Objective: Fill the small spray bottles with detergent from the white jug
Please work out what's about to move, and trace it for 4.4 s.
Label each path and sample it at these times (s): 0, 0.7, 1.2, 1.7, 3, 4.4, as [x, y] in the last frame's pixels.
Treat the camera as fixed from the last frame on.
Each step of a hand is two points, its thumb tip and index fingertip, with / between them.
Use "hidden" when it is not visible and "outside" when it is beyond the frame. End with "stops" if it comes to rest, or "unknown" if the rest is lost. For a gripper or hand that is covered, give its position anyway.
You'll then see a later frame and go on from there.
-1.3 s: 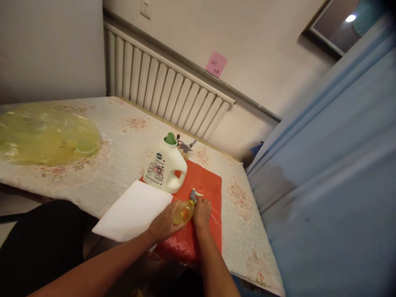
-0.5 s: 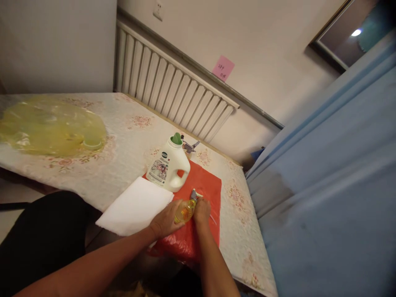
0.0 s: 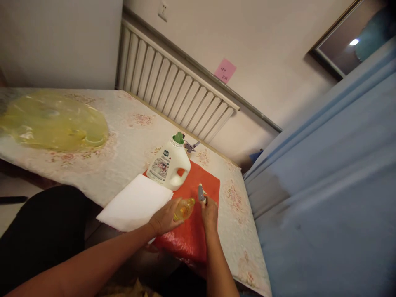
grey spray head with pale yellow nozzle: [202, 194] [226, 187] [228, 183] [207, 188] [197, 194] [199, 196]
right hand: [204, 202]/[202, 196] [220, 194]/[220, 190] [219, 190]/[218, 185] [200, 195]/[200, 192] [192, 202]/[192, 198] [190, 204]/[192, 200]

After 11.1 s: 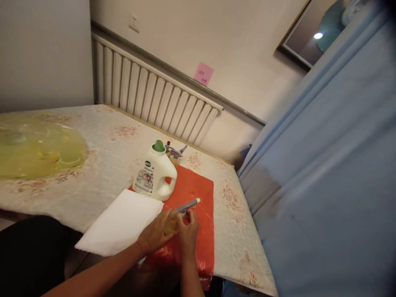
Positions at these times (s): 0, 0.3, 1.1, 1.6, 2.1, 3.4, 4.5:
small yellow spray bottle: [171, 223] [171, 223] [171, 224] [173, 222] [178, 219] [212, 181] [213, 179]
grey spray head with pale yellow nozzle: [187, 205] [187, 206] [188, 206] [188, 206] [198, 201] [222, 170] [223, 168]
left hand: [174, 230]/[174, 210] [173, 230]/[173, 210] [164, 236]/[170, 212] [152, 212]/[158, 205] stops
right hand: [180, 215]/[181, 213] [180, 215]/[181, 213] [179, 214]/[181, 212] [169, 225]/[184, 210] [176, 217]/[188, 209] [209, 177]/[217, 176] [214, 177]/[222, 178]

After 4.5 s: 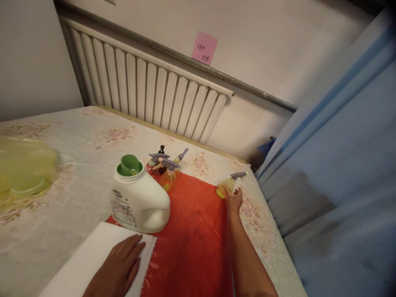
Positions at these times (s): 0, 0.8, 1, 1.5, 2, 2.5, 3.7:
ribbed yellow spray bottle: [168, 179] [170, 178] [170, 178] [189, 247] outside outside outside
grey spray head with peach trigger: [170, 164] [181, 166] [184, 166] [218, 216] outside outside [140, 280]
left hand: [139, 260]/[145, 245] [135, 259]/[144, 246] [135, 259]/[145, 246] [131, 261]/[138, 263] [137, 291]/[151, 269] outside/[153, 295] [112, 285]/[144, 252]

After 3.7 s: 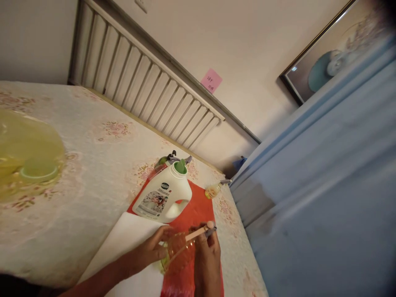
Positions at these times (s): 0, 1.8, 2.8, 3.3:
ribbed yellow spray bottle: [176, 252] [165, 264] [167, 262] [168, 262]
grey spray head with peach trigger: [208, 231] [201, 224] [223, 216] [229, 218]
left hand: [166, 249]/[175, 231] [155, 278]/[183, 249] [157, 276]/[183, 243] [155, 277]/[179, 248]
right hand: [201, 229]/[201, 224] [194, 230]/[194, 226] [212, 220]/[215, 214] [217, 222]/[225, 216]

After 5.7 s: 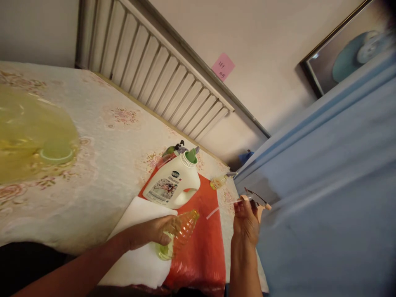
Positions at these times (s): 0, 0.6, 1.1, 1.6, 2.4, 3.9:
ribbed yellow spray bottle: [177, 233] [176, 228] [177, 229] [177, 229] [175, 229] [172, 224]
grey spray head with peach trigger: [255, 201] [205, 209] [200, 216] [192, 217] stops
white detergent jug with green spout: [173, 181] [173, 181] [173, 181] [173, 181] [172, 182] [202, 178]
left hand: [170, 245]/[184, 225] [169, 241]/[185, 213] [170, 244]/[183, 220] [169, 243]/[182, 219] [169, 243]/[183, 218] [165, 237]/[176, 211]
right hand: [243, 199]/[252, 196] [207, 211]/[207, 208] [200, 217]/[199, 215] [201, 217]/[205, 213] [189, 197]/[193, 187] [223, 179]/[226, 183]

